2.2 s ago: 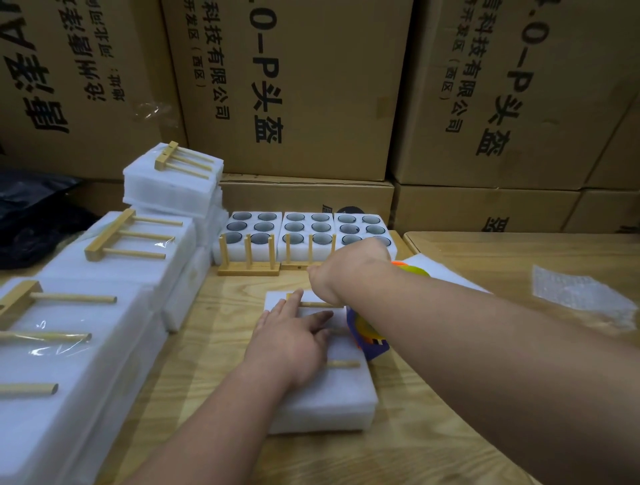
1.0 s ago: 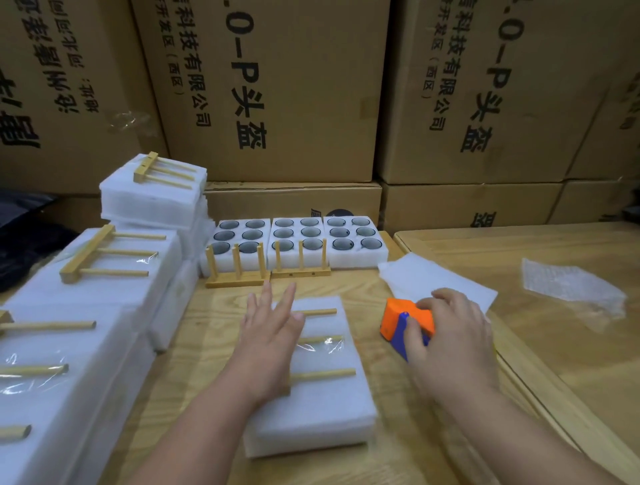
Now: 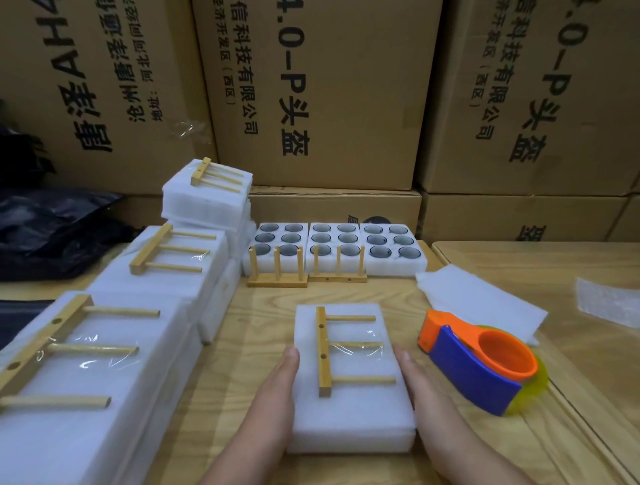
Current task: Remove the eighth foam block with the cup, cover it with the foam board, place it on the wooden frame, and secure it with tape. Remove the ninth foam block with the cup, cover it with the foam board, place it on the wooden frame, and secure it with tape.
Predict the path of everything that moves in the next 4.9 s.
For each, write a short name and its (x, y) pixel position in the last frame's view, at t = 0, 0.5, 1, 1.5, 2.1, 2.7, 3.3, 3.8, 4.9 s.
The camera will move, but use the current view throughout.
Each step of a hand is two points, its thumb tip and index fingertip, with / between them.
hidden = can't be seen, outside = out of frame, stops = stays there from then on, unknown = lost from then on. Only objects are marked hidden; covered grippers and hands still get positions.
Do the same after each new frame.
white foam package with taped wooden rack: (350, 375) (347, 376) (345, 366) (286, 282) (149, 227) (148, 234) stops
left hand: (294, 344)/(307, 348) (282, 352)/(307, 361) (278, 407)/(292, 377) (332, 463)/(311, 414) (317, 427)/(307, 422) (304, 409)/(303, 421) (337, 452)/(311, 413) (321, 423)/(306, 409) (303, 366)/(298, 368)
right hand: (394, 349)/(369, 343) (401, 352)/(378, 361) (376, 357)/(362, 354) (335, 276)/(315, 271) (181, 213)/(188, 223) (168, 221)/(192, 240) (225, 264)/(229, 277) (391, 246)/(392, 238) (398, 256)/(379, 253)

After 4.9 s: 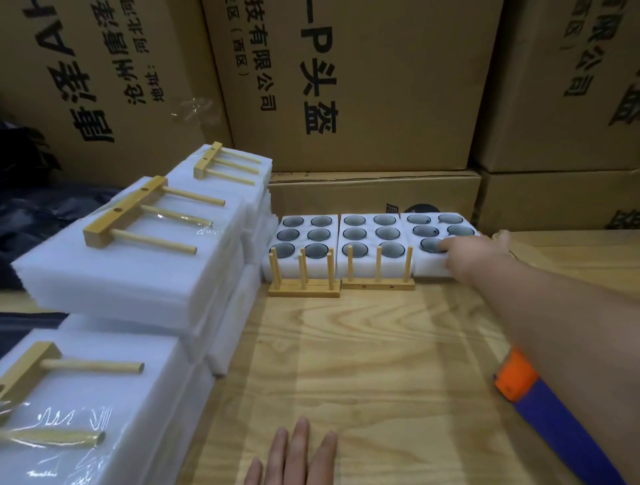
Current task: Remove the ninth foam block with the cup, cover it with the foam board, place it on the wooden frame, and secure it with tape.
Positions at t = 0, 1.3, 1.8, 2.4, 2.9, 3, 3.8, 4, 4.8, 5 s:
foam block with six glass cups: (440, 240) (449, 365) outside outside outside outside outside stops
left hand: (342, 435)/(335, 427) outside/(336, 405) (333, 460)/(331, 398) (323, 474)/(330, 428) (322, 478)/(336, 473) (321, 461)/(329, 468) (323, 425)/(314, 379) stops
right hand: (458, 258)/(429, 253) (450, 355)/(429, 330) outside (494, 453)/(476, 428) outside/(476, 450) outside/(481, 453) (538, 293)/(534, 300) (578, 305)/(583, 299) (543, 337)/(585, 303) (556, 329)/(586, 302)

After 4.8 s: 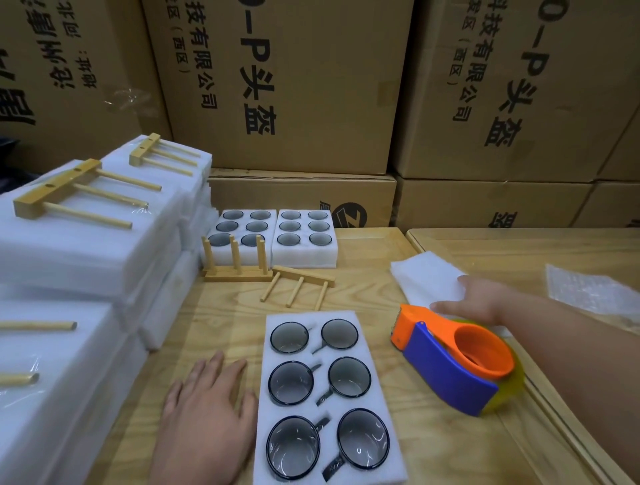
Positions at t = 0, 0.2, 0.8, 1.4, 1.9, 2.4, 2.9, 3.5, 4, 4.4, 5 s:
thin white foam board: (440, 284) (440, 283) (447, 263) (286, 311) (315, 367) (325, 371) (315, 377) (320, 389) (323, 395) (323, 396) (329, 391)
left hand: (250, 374)/(244, 343) (251, 374)/(244, 343) (249, 376)/(243, 346) (249, 379)/(241, 347) (251, 383)/(241, 347) (253, 341)/(279, 325) (256, 340)/(267, 315) (273, 368)/(280, 319) (273, 378)/(287, 326) (272, 378)/(285, 327) (240, 311)/(248, 302)
right hand: (429, 303)/(461, 279) (437, 296)/(460, 277) (463, 255)/(469, 262) (368, 306)/(360, 294) (354, 365)/(366, 355) (375, 347)/(367, 323) (367, 341)/(369, 306) (370, 340)/(359, 310) (373, 354)/(361, 313) (373, 360)/(362, 318) (382, 313)/(365, 301)

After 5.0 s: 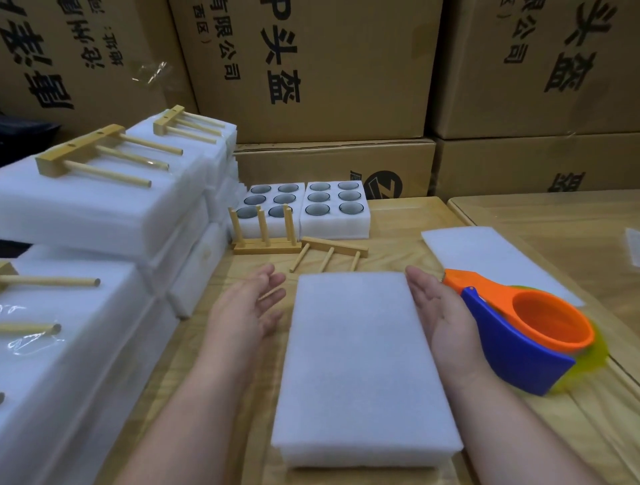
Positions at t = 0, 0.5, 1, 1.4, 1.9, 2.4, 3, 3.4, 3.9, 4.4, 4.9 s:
wooden three-peg rack: (332, 253) (332, 253) (343, 252) (344, 224) (330, 210) (335, 287) (330, 315) (329, 316) (349, 320) (373, 321) (347, 324)
left hand: (265, 276)/(274, 268) (323, 244)/(321, 250) (325, 250)/(317, 253) (330, 205)/(317, 222) (300, 205)/(303, 228) (314, 255)/(303, 262) (345, 275)/(320, 290) (344, 311)/(338, 307) (345, 311)/(333, 313) (369, 300)/(350, 286) (332, 303)/(341, 293)
right hand: (423, 277)/(402, 265) (423, 277)/(400, 266) (417, 280)/(398, 268) (415, 278)/(398, 266) (417, 278)/(399, 268) (417, 281)/(398, 270) (417, 279)/(397, 270) (418, 279)/(396, 268) (418, 281)/(397, 270) (414, 280)/(397, 269) (403, 296)/(397, 271)

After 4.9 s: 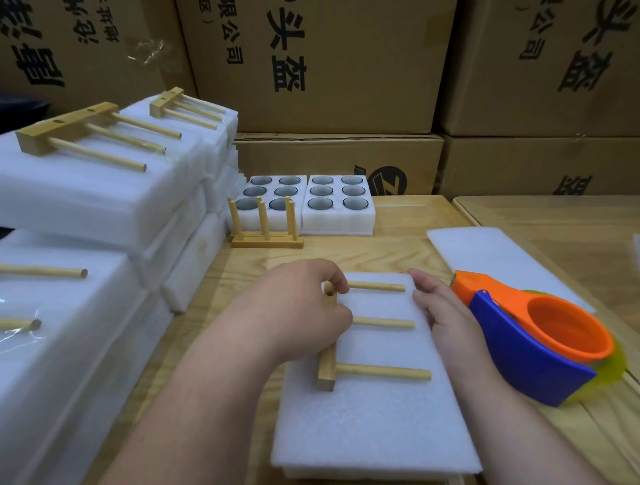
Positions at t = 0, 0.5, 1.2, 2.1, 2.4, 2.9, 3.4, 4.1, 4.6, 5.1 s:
orange and blue tape dispenser: (538, 336) (538, 336) (538, 336) (538, 336) (538, 336) (538, 336) (538, 336) (538, 336) (529, 328) (411, 201)
left hand: (339, 303)/(349, 292) (346, 310)/(353, 301) (303, 287)/(319, 266) (297, 310)/(320, 284) (296, 314)/(314, 281) (294, 315)/(312, 281) (298, 311)/(303, 278) (282, 298)/(294, 277) (272, 276)/(279, 256) (245, 204)/(252, 155)
right hand: (412, 297)/(406, 271) (412, 296)/(405, 270) (410, 299)/(404, 271) (410, 300)/(402, 272) (409, 298)/(403, 270) (413, 302)/(405, 271) (412, 301)/(402, 278) (526, 276)/(515, 266) (500, 325)/(549, 340) (405, 259)/(416, 225)

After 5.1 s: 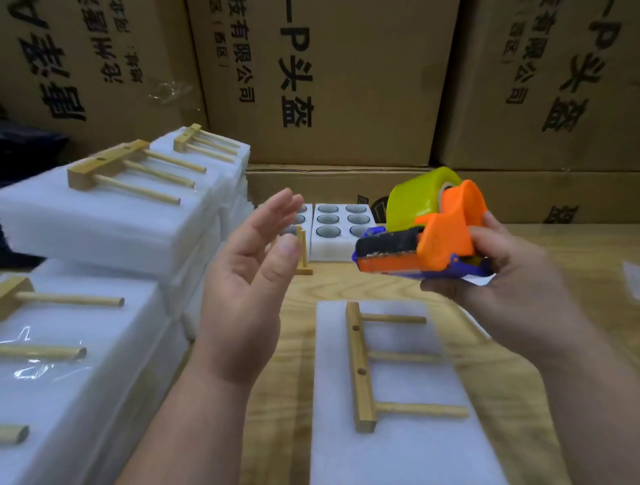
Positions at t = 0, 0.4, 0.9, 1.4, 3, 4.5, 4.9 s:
orange and blue tape dispenser: (430, 235) (420, 248) (419, 259) (409, 271) (467, 286) (488, 330) (486, 327)
left hand: (289, 239)/(291, 195) (364, 278)/(367, 238) (358, 279)/(377, 259) (349, 268)/(356, 282) (306, 216)/(321, 233) (291, 333)/(290, 346) (301, 354)/(296, 368)
right hand: (426, 288)/(432, 256) (421, 305)/(416, 270) (423, 320)/(410, 280) (421, 330)/(416, 297) (480, 256)/(462, 271) (522, 310)/(527, 313) (486, 255)/(483, 257)

